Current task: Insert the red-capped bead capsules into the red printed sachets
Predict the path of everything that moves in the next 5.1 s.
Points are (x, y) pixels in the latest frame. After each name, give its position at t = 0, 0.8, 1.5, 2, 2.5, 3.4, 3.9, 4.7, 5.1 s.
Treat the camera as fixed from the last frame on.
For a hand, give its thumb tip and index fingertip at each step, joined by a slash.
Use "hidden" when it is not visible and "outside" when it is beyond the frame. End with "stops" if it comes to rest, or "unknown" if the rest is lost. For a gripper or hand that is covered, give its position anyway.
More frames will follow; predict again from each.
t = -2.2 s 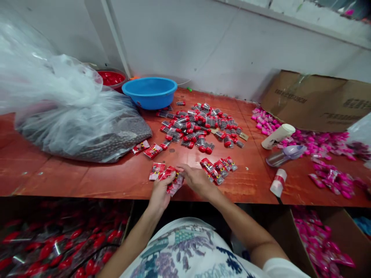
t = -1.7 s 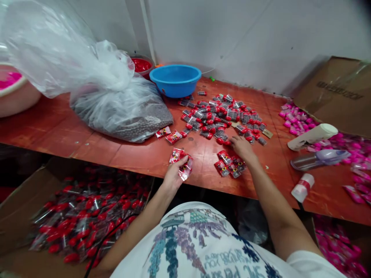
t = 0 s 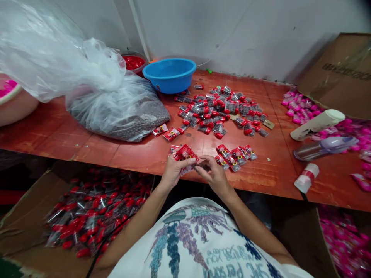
bunch of red printed sachets: (181, 160) (183, 160) (185, 163) (191, 163) (198, 163) (180, 159) (180, 157) (179, 156) (179, 154)
red-capped bead capsule: (199, 161) (200, 161) (200, 160) (208, 160) (220, 161) hidden hidden hidden hidden
red printed sachet: (187, 153) (189, 153) (190, 155) (202, 156) (221, 158) hidden hidden hidden hidden
red-capped bead capsule: hidden hidden hidden hidden hidden (219, 126) (198, 154) (196, 155) (198, 158)
left hand: (196, 160)/(192, 153) (197, 161)/(193, 157) (200, 163)/(198, 159) (200, 160)/(197, 155) (203, 160)/(200, 156) (183, 149)/(181, 148) (183, 148)/(181, 147) (184, 149)/(180, 147) (189, 152)/(185, 148)
right hand: (197, 169)/(200, 159) (201, 166)/(203, 158) (198, 168)/(199, 155) (209, 165)/(208, 159) (213, 162)/(213, 155) (217, 127)/(219, 122) (197, 161)/(196, 148) (195, 162)/(196, 149) (195, 164)/(195, 154)

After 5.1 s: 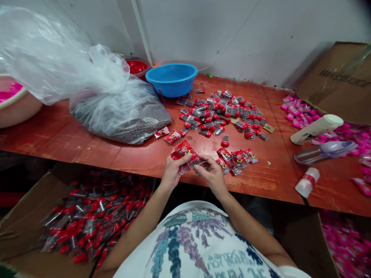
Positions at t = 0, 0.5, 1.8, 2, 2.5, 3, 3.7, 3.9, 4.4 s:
red printed sachet: (187, 150) (189, 153) (192, 152) stops
left hand: (191, 155)/(187, 151) (194, 160)/(189, 154) (197, 160)/(194, 158) stops
right hand: (197, 167)/(197, 157) (196, 167)/(197, 152) (201, 165)/(200, 160) stops

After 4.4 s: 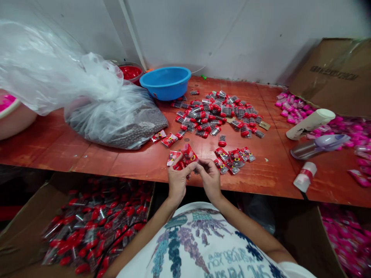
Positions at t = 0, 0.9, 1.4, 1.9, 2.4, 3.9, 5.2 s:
bunch of red printed sachets: (180, 164) (179, 163) (177, 163) (177, 164) (177, 167) (176, 165) (192, 165)
red printed sachet: (190, 154) (190, 156) (190, 153) (186, 158) (185, 160) (184, 158) hidden
left hand: (196, 163)/(190, 160) (192, 163)/(189, 160) (190, 164)/(188, 154) (191, 166)/(185, 168) (192, 167)/(189, 159) (191, 165)/(187, 169) (198, 160)/(195, 156)
right hand: (198, 166)/(199, 162) (198, 167)/(198, 163) (200, 164)/(197, 160) (198, 167)/(196, 165) (198, 170)/(197, 165) (195, 174)/(198, 155) (204, 157)/(205, 164)

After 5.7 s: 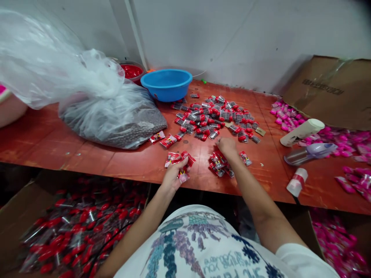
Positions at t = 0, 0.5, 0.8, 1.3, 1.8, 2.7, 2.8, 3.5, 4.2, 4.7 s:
bunch of red printed sachets: (184, 166) (177, 166) (178, 168) (178, 167) (175, 162) (174, 160) (174, 159) (175, 164) stops
red-capped bead capsule: (208, 153) (194, 163) (199, 159) (197, 158) (193, 162) (192, 165) (192, 165) (194, 166) stops
left hand: (187, 158)/(184, 157) (179, 155)/(178, 155) (181, 156)/(181, 155) (182, 157)/(180, 157) (183, 157)/(177, 149) (183, 159)/(177, 151) (183, 159)/(177, 151) (188, 164)/(178, 157) (190, 168)/(181, 152) (193, 168)/(181, 155)

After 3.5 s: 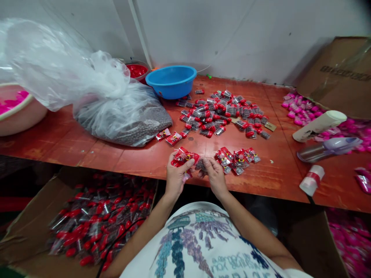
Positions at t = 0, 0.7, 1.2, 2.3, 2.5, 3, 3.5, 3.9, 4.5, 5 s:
bunch of red printed sachets: (180, 161) (179, 161) (182, 161) (177, 159) (176, 160) (180, 161) (184, 164) (183, 161) (203, 165) (216, 160)
red-capped bead capsule: (199, 163) (199, 166) (200, 165) (200, 163) (202, 165) (199, 164) (202, 166) (199, 163) (220, 165) hidden
red printed sachet: (189, 157) (188, 154) (191, 152) (191, 155) (190, 155) (187, 157) (192, 159) (191, 156) (212, 162) hidden
left hand: (193, 160)/(184, 154) (195, 164)/(186, 148) (198, 164)/(186, 152) (189, 157)/(184, 152) (184, 155)/(180, 155) (196, 164)/(188, 154) (200, 167)/(193, 156) (198, 163)/(190, 155) (216, 167)/(209, 156) (227, 170)/(216, 146)
right hand: (204, 161)/(199, 162) (202, 166)/(198, 164) (203, 165)/(200, 162) (203, 167)/(200, 156) (205, 164)/(201, 156) (199, 170)/(197, 157) (204, 166)/(202, 162) (198, 171)/(198, 155) (217, 171)/(217, 164) (232, 165)/(237, 146)

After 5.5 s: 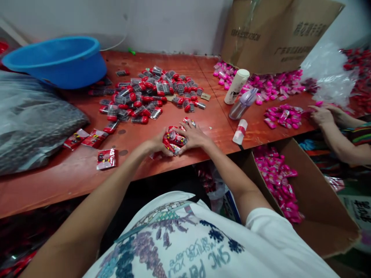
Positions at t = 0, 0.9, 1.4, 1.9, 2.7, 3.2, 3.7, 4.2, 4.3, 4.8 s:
bunch of red printed sachets: (167, 144) (207, 178) (163, 201) (116, 182) (112, 168) (116, 169) (100, 169) (99, 170) (100, 170) (96, 170)
red-capped bead capsule: hidden hidden hidden hidden (121, 139) (121, 139) (120, 140) (111, 159) (115, 157) (113, 161)
handful of red-capped bead capsules: hidden hidden (149, 116) (149, 116) (146, 127) (144, 128) stops
left hand: (171, 155)/(173, 134) (214, 192)/(213, 169) (168, 204)/(175, 194) (122, 173)/(124, 174) (116, 162)/(114, 161) (121, 162)/(121, 161) (100, 160)/(98, 158) (97, 159)/(93, 157) (98, 158)/(96, 156) (95, 159)/(92, 156)
right hand: (181, 154)/(175, 129) (238, 183)/(236, 174) unknown

